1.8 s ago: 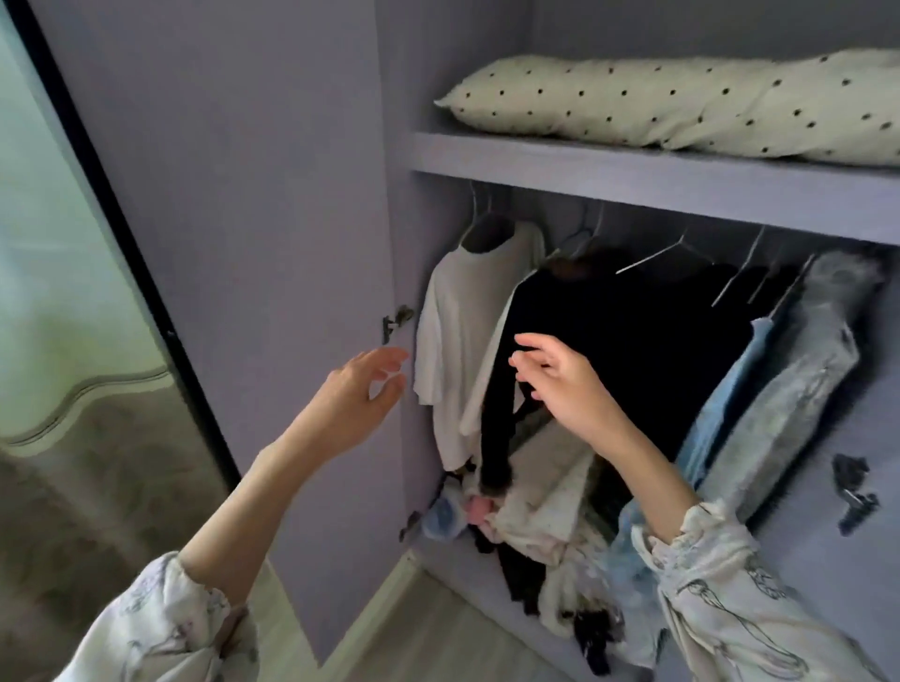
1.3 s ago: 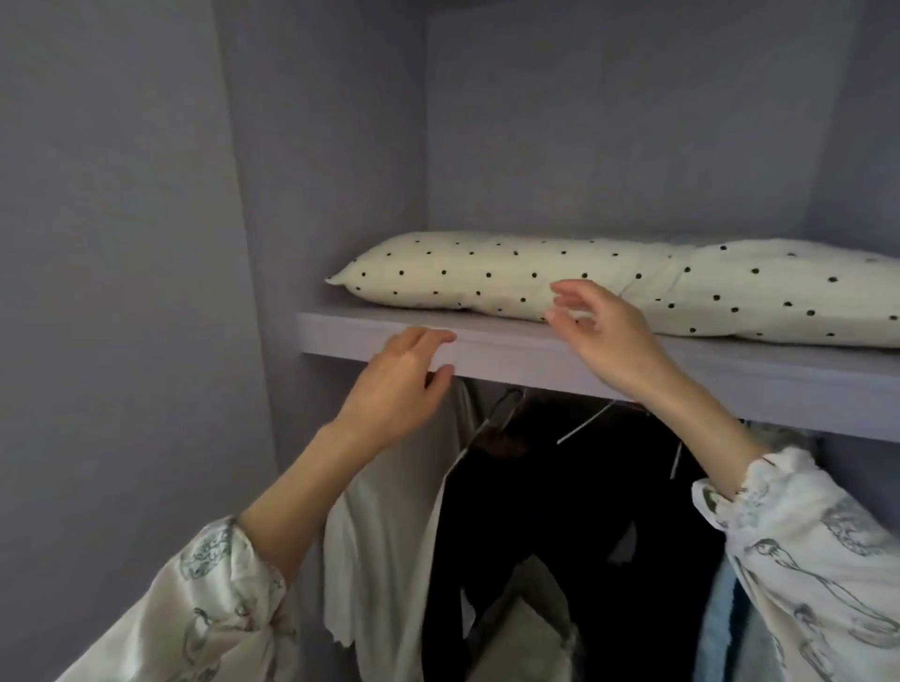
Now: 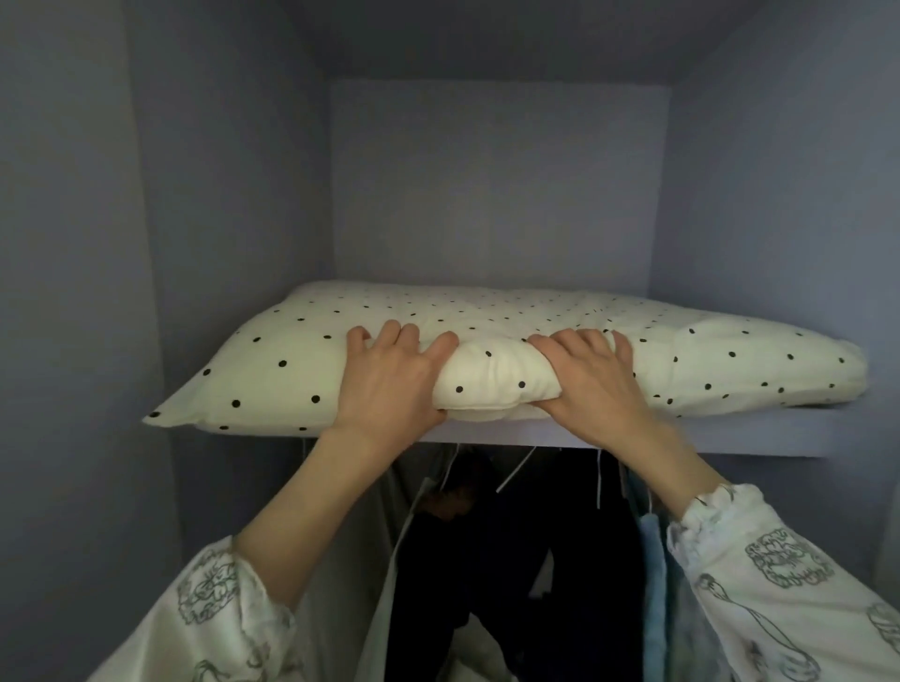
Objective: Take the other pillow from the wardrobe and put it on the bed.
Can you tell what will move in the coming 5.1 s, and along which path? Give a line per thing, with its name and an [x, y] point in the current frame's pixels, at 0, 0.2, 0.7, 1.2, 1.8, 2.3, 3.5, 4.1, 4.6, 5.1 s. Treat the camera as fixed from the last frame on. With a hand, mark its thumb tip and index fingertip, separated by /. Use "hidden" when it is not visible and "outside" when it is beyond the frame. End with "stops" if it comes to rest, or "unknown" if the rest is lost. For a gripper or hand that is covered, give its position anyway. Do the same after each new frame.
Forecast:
cream pillow with black polka dots: [503, 345] [515, 372] [529, 385] [521, 371] [544, 362] [554, 397] [539, 463] [529, 463] [594, 630] hidden
left hand: [439, 401]/[446, 338] [483, 474]/[472, 385] [523, 404]/[509, 356] [494, 426]/[486, 384] [498, 287]/[466, 213] [439, 410]/[368, 362] [458, 361]/[421, 303] [454, 365]/[365, 300] [480, 526]/[349, 427] outside
right hand: [514, 390]/[524, 337] [571, 438]/[566, 380] [611, 489]/[576, 415] [536, 364]/[543, 321] [537, 404]/[538, 354] [528, 436]/[511, 377] [629, 414]/[696, 358] [632, 405]/[735, 372] [683, 526]/[789, 461] outside

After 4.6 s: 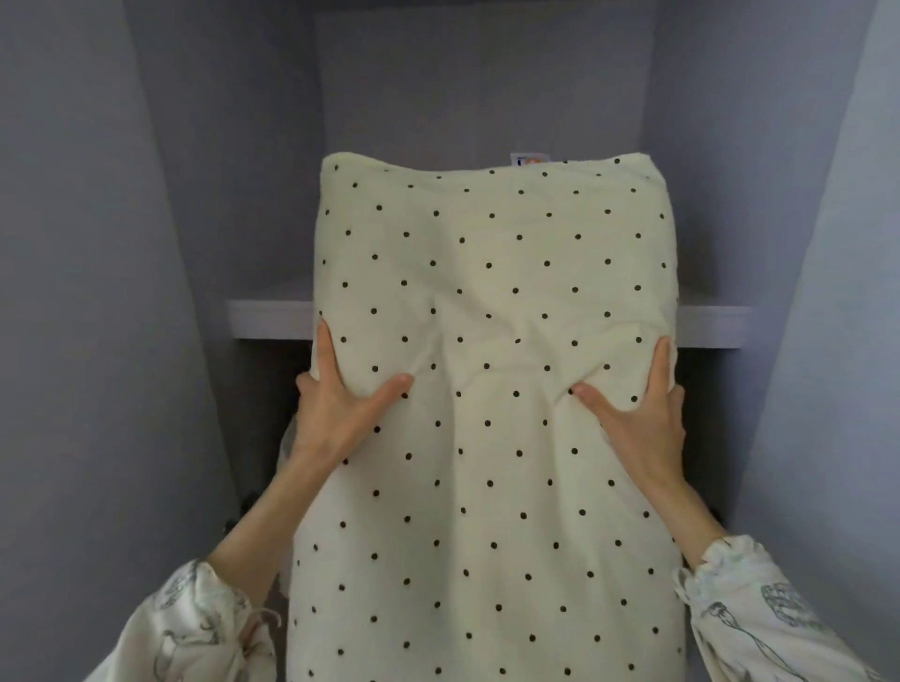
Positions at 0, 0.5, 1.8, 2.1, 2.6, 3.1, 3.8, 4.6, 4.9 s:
cream pillow with black polka dots: [492, 443] outside hidden hidden hidden hidden hidden hidden hidden
left hand: [413, 375]/[320, 310] outside/[175, 632] unknown
right hand: [572, 381]/[665, 335] [616, 629]/[689, 510] unknown

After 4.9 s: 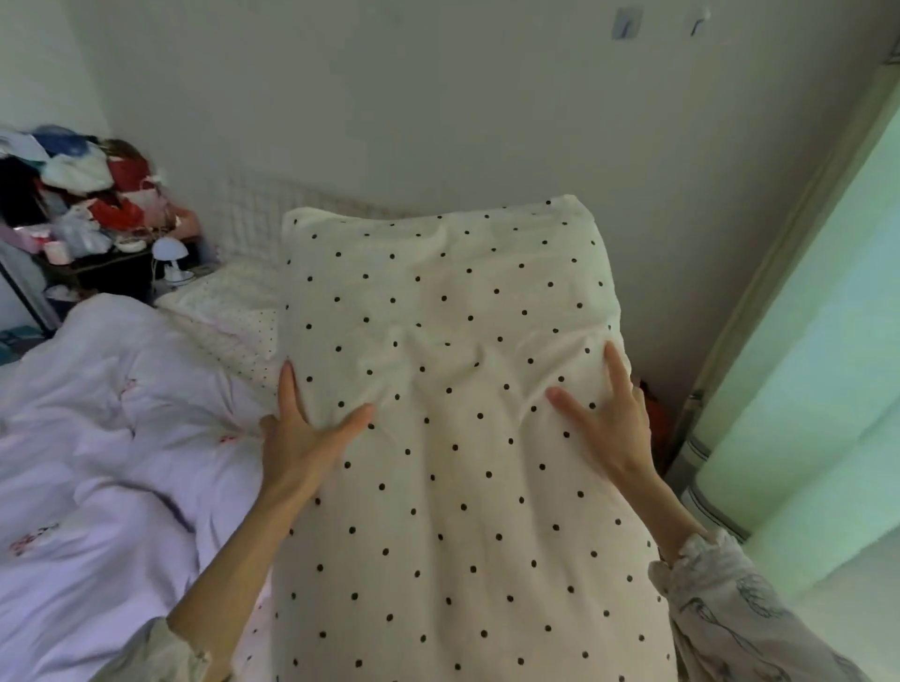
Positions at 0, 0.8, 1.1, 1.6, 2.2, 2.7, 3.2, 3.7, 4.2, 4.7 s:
cream pillow with black polka dots: [464, 453] [456, 306] [440, 295] [413, 306] [388, 334] [387, 349] [398, 346] stops
left hand: [370, 404]/[289, 356] [405, 289]/[346, 288] [397, 285]/[342, 286] [378, 304]/[334, 314] [348, 336]/[318, 345] [367, 363]/[335, 383] [378, 356]/[351, 378] [399, 369]/[377, 401] [403, 375]/[379, 402] [403, 379]/[378, 393]
right hand: [548, 383]/[611, 337] [487, 262]/[509, 237] [465, 256]/[481, 234] [421, 273]/[425, 259] [387, 299]/[389, 291] [401, 325]/[408, 321] [413, 320]/[417, 317] [436, 330]/[440, 320] [442, 335]/[445, 326] [446, 343]/[445, 331]

